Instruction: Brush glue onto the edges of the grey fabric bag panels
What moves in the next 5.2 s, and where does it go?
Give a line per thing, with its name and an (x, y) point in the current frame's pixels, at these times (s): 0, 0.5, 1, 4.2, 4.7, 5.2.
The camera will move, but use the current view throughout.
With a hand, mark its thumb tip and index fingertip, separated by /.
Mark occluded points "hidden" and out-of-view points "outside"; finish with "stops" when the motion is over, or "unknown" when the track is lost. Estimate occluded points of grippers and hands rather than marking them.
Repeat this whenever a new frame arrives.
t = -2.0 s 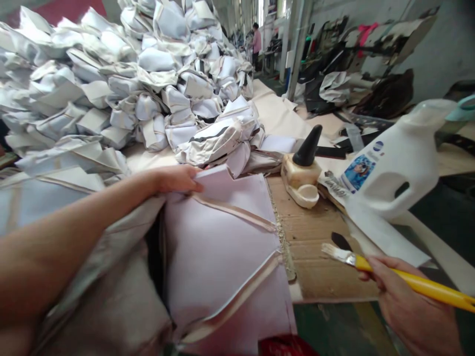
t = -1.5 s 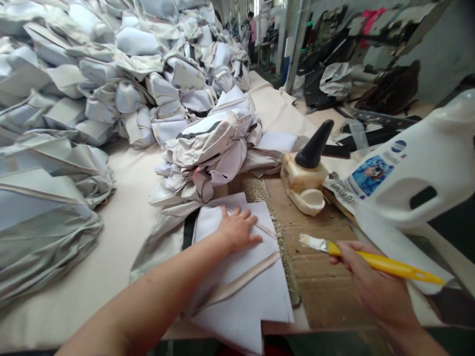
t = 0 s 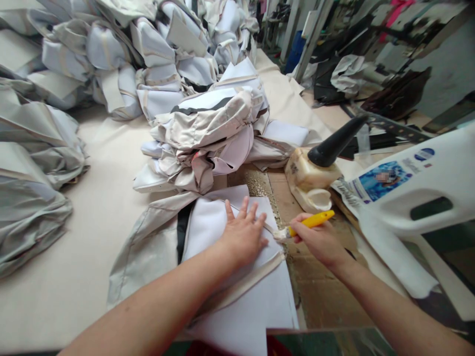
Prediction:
yellow-handled glue brush: (304, 224) (301, 241) (308, 273) hidden hidden hidden
grey fabric bag panel: (212, 262) (213, 270) (211, 272) (93, 215) stops
grey fabric bag panel with black stripe: (206, 121) (206, 121) (206, 121) (206, 121) (207, 121) (199, 254)
left hand: (273, 243)/(268, 219) (275, 265)/(275, 245) (275, 268)/(273, 247) (70, 185)/outside (197, 94)/(204, 90) (121, 291)/(140, 291)
right hand: (291, 225)/(293, 233) (289, 238)/(291, 248) (292, 266)/(293, 278) unknown

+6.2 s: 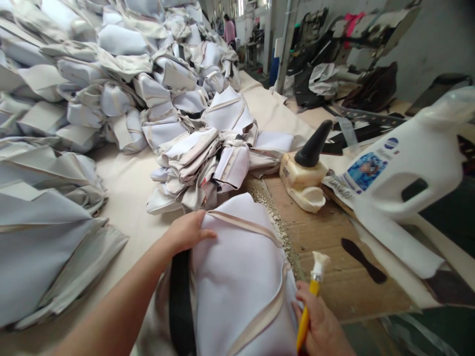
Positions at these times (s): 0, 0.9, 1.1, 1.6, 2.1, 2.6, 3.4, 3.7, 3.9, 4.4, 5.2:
yellow-handled glue brush: (310, 300) (353, 195) (330, 191) (345, 194) (348, 200) (344, 215) (348, 221) (306, 203) (284, 194) (278, 192) (294, 231)
grey fabric bag panel with black stripe: (230, 282) (229, 260) (227, 259) (226, 259) (225, 260) (228, 266) stops
left hand: (212, 234)/(206, 222) (271, 236)/(270, 222) (269, 235)/(267, 220) (266, 228)/(263, 213) (264, 229)/(262, 214) stops
right hand: (297, 306)/(295, 293) (337, 189)/(333, 195) (320, 188)/(319, 193) (333, 194)/(331, 194) (334, 198)/(332, 199) (329, 213)/(326, 207) (327, 220)/(325, 217) unknown

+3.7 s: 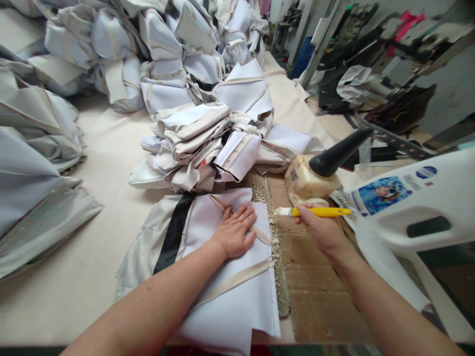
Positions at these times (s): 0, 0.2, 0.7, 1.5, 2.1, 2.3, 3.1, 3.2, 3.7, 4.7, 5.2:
yellow-handled glue brush: (313, 217) (291, 201) (285, 197) (296, 246) (305, 269) (300, 274) (308, 331) outside outside outside outside
grey fabric bag panel with black stripe: (208, 262) (208, 262) (209, 264) (210, 263) (210, 257) (210, 256) (207, 245) (205, 243) (207, 244) outside outside
grey fabric bag panel: (193, 122) (193, 122) (193, 122) (193, 122) (193, 122) (193, 122) (193, 122) (193, 122) (193, 122) (171, 223) (200, 250)
left hand: (256, 234)/(258, 216) (256, 234)/(258, 217) (255, 233)/(257, 216) (255, 235)/(257, 216) (256, 235)/(258, 217) (256, 235)/(258, 217) (252, 323)/(255, 310) (251, 320)/(255, 307) (253, 328)/(256, 308) unknown

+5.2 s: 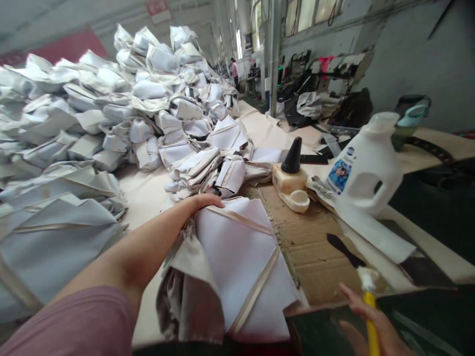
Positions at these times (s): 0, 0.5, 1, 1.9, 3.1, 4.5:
yellow-handled glue brush: (370, 314) (304, 240) (271, 204) (263, 198) (286, 233) (301, 259)
grey fabric bag panel: (226, 269) (232, 274) (237, 279) (240, 280) (233, 274) (229, 264)
left hand: (223, 206)/(224, 207) (258, 237)/(256, 225) (258, 233)/(256, 224) (258, 233)/(255, 224) (262, 247)/(263, 235) (267, 250)/(267, 235)

